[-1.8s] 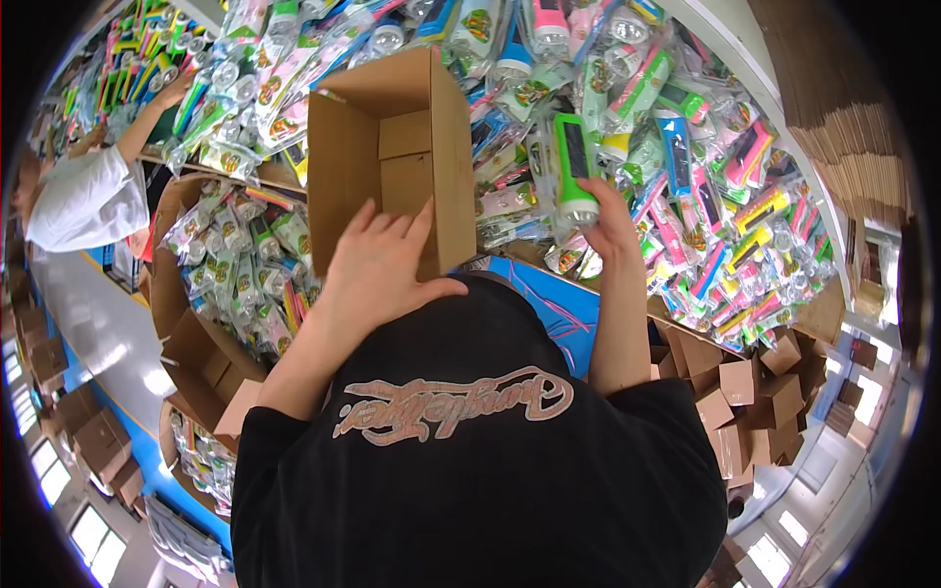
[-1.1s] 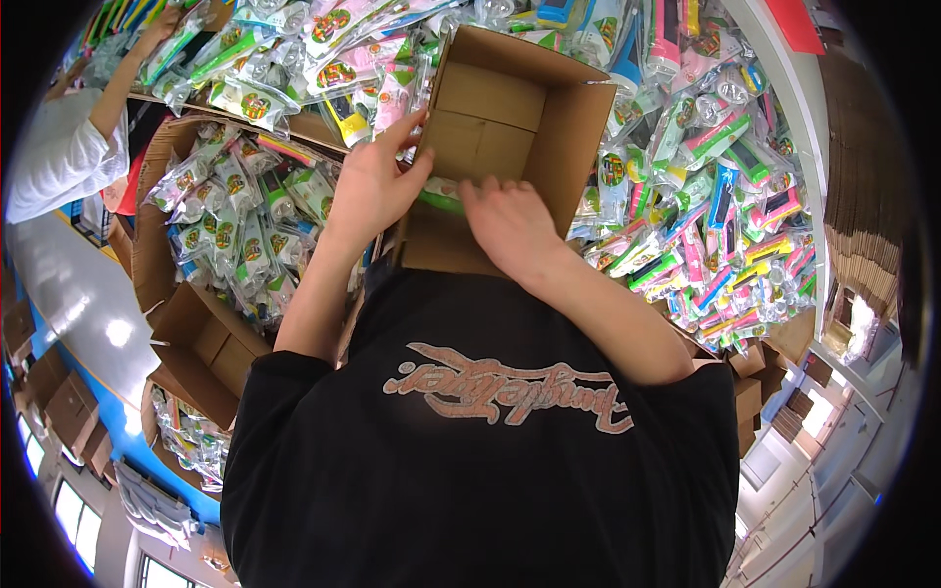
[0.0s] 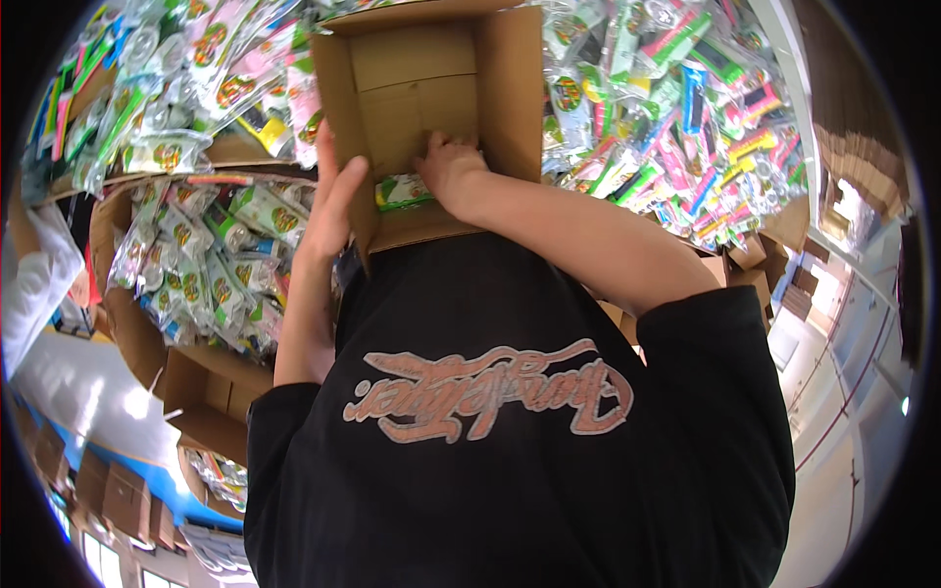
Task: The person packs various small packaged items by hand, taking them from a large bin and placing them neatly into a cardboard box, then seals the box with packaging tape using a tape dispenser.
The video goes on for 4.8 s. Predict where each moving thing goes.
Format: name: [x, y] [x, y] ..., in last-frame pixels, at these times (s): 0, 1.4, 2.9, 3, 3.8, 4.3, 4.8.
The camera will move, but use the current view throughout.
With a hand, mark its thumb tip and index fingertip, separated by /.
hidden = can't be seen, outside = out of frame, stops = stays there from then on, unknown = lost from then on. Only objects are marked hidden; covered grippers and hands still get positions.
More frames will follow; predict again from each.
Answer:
open cardboard box: [426, 125] [430, 105] [427, 127] [428, 127] [441, 125] [434, 120] [430, 120]
bagged yellow and pink toy: hidden [376, 182] [426, 177] [426, 177] [433, 163] [428, 160] [425, 158]
left hand: [351, 161]/[337, 122] [365, 193]/[339, 146] [377, 196]/[347, 133] [380, 197]/[345, 135] [379, 178]/[356, 135] [371, 177]/[355, 137] [363, 182]/[352, 147]
right hand: [445, 187]/[431, 162] [437, 229]/[432, 151] [450, 173]/[416, 162] [443, 170]/[413, 158] [430, 171]/[429, 145] [425, 167]/[422, 131] [605, 76]/[636, 88]

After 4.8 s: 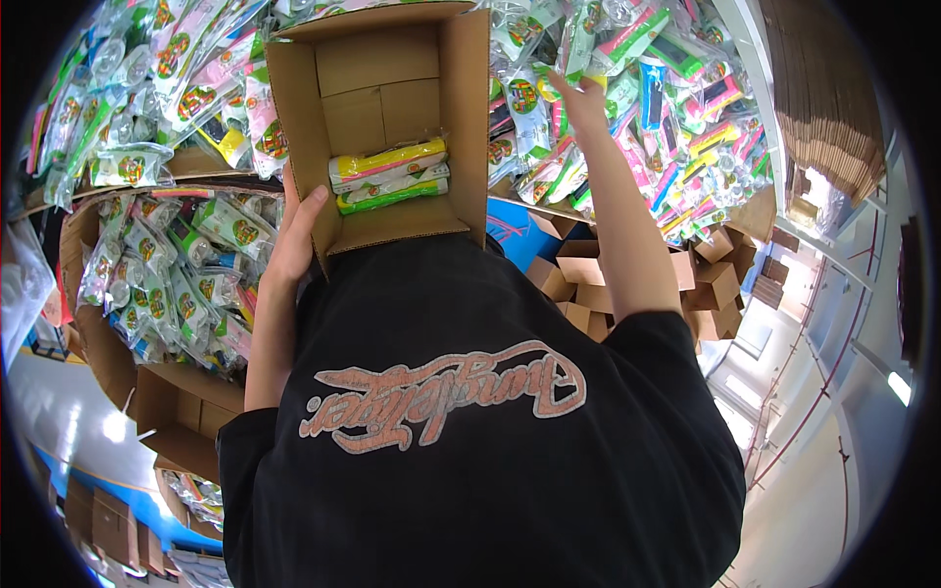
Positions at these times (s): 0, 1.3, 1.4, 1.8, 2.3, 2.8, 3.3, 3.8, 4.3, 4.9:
open cardboard box: [385, 125] [369, 130] [364, 144] [356, 134] [358, 131] [363, 124] [369, 124] [366, 132] [381, 131] [359, 127]
bagged yellow and green toy: hidden [479, 99] [366, 96] [417, 122] [400, 157] [386, 128] [385, 131] [364, 139] stops
bagged blue and yellow toy: hidden hidden hidden hidden hidden hidden hidden hidden outside [446, 138]
left hand: [320, 190]/[309, 155] [330, 182]/[313, 144] [331, 182]/[313, 144] [342, 181]/[316, 141] [345, 181]/[320, 140] [337, 177]/[316, 141] stops
right hand: [561, 74]/[593, 84] [445, 148]/[424, 87] [375, 153]/[405, 70] [399, 120]/[400, 60] [418, 137]/[382, 116] [417, 134]/[417, 127] [414, 129]/[412, 124] outside outside [462, 117]/[460, 80]

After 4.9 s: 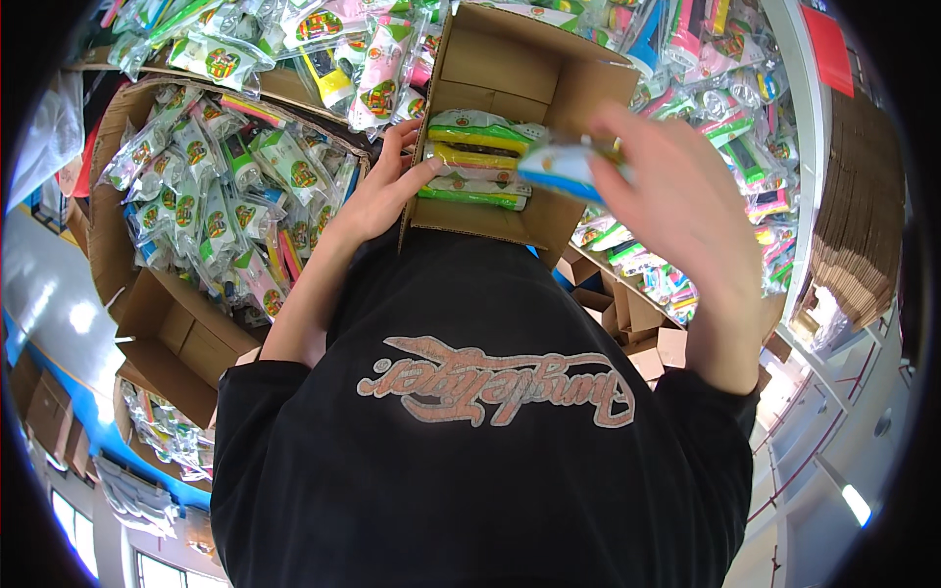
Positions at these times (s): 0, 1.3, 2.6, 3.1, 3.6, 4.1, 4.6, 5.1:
bagged blue and yellow toy: [573, 171] [500, 124] [486, 104] stops
bagged pink and green toy: [379, 73] [379, 73] [387, 48] [376, 58] [515, 74] [541, 89] [513, 74] [504, 74]
bagged yellow and green toy: [326, 75] [326, 75] [326, 75] [326, 75] [326, 75] [326, 75] [325, 60] [297, 88]
right hand: [597, 160]/[604, 128] [504, 143]/[524, 107] [511, 113]/[505, 91] [518, 77]/[533, 53] [522, 62]/outside [558, 123]/[565, 99] [521, 88]/[513, 61] [508, 83]/[502, 66]

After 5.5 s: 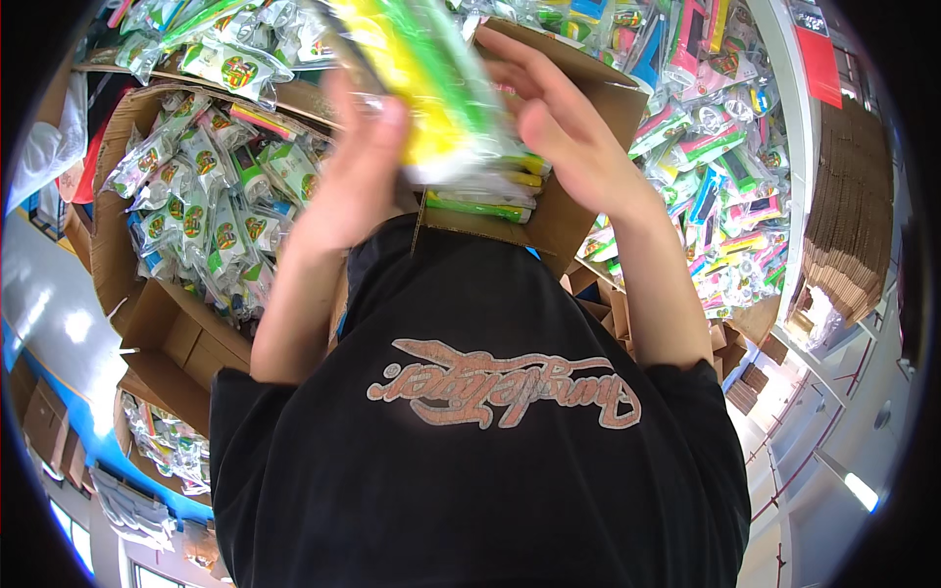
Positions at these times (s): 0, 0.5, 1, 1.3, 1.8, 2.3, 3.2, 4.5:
open cardboard box: [512, 140] [512, 140] [512, 140] [506, 138] [508, 134] [509, 135] [485, 143] [485, 143]
bagged yellow and green toy: [419, 81] [533, 135] [505, 93] [517, 67] [489, 59] [505, 64] [566, 80] [538, 84]
left hand: [401, 108]/[388, 54] [501, 205]/[515, 145] [474, 129]/[456, 69] [459, 128]/[434, 64] [441, 127]/[438, 71] [443, 125]/[441, 72] [504, 75]/[519, 55] [474, 89]/[493, 59]
right hand: [486, 122]/[486, 47] [555, 187]/[601, 128] [536, 148]/[542, 103] [550, 108]/[557, 80] [543, 91]/[520, 59] [553, 107]/[552, 78] [497, 149]/[533, 111] [527, 195]/[534, 184]

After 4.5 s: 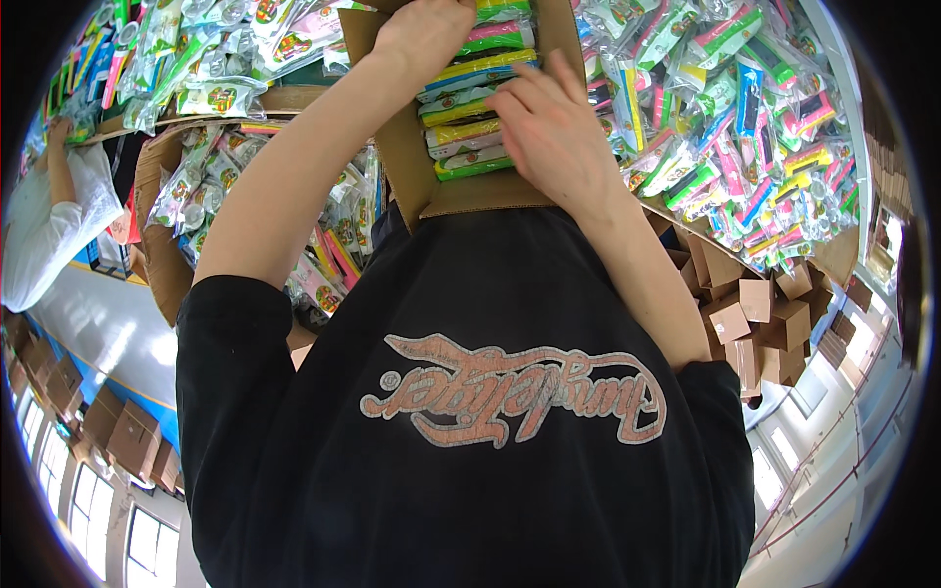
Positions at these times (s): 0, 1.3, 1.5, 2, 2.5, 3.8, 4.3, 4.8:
bagged yellow and green toy: [488, 9] [468, 15] [467, 14] [461, 18] [450, 10] stops
bagged pink and yellow toy: [312, 32] [312, 32] [312, 32] [312, 32] [312, 32] [307, 41] [269, 106] [453, 131]
left hand: [438, 38]/[448, 4] [459, 53]/[465, 25] [457, 45]/[471, 7] [468, 53]/[457, 26] [333, 60]/[288, 45] [309, 61]/[286, 39] [266, 98]/[298, 70] [448, 154]/[446, 90]
right hand: [513, 126]/[515, 112] [568, 108]/[564, 59] [571, 109]/[566, 60] [567, 108]/[561, 59] [566, 117]/[576, 68] [544, 110]/[563, 57] [531, 86]/[547, 21] [525, 136]/[496, 94]

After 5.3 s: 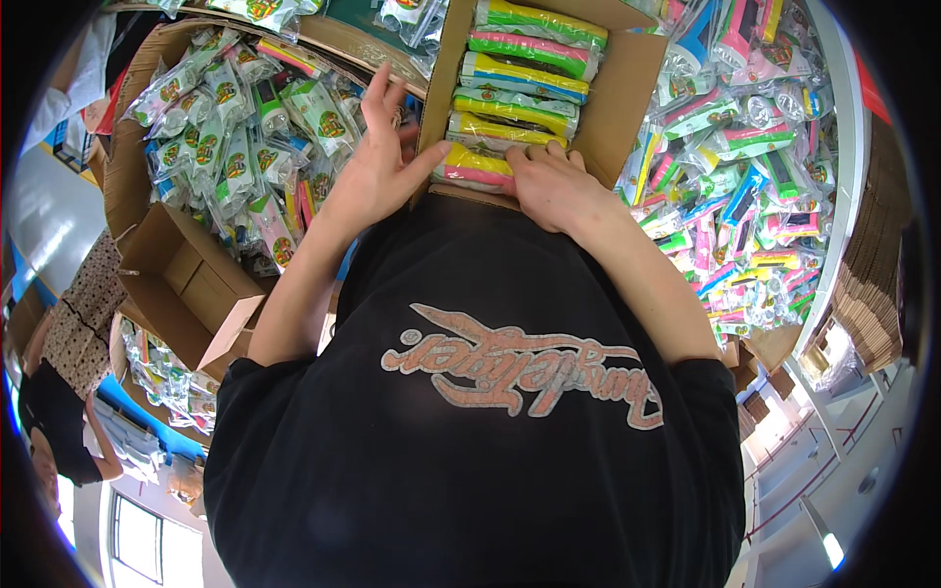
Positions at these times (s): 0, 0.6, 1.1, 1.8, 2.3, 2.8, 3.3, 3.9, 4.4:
bagged green and yellow toy: [262, 7] [262, 7] [254, 1] [476, 127] [529, 122] [509, 135] [488, 130] stops
bagged blue and yellow toy: hidden hidden hidden hidden hidden hidden hidden outside [317, 24]
left hand: [450, 151]/[435, 94] [443, 120]/[442, 114] outside/[249, 30] [389, 167]/[469, 123] [483, 112]/[547, 24] [462, 97]/[448, 35] [442, 85]/[437, 68] [337, 6]/outside [294, 60]/[311, 56]
right hand: [511, 177]/[519, 152] [484, 173]/[488, 148] [492, 121]/[498, 96] [540, 156]/[518, 79] [529, 110]/[545, 47] [520, 155]/[506, 111] [516, 156]/[500, 118] [497, 135]/[498, 113] [520, 108]/[523, 82]

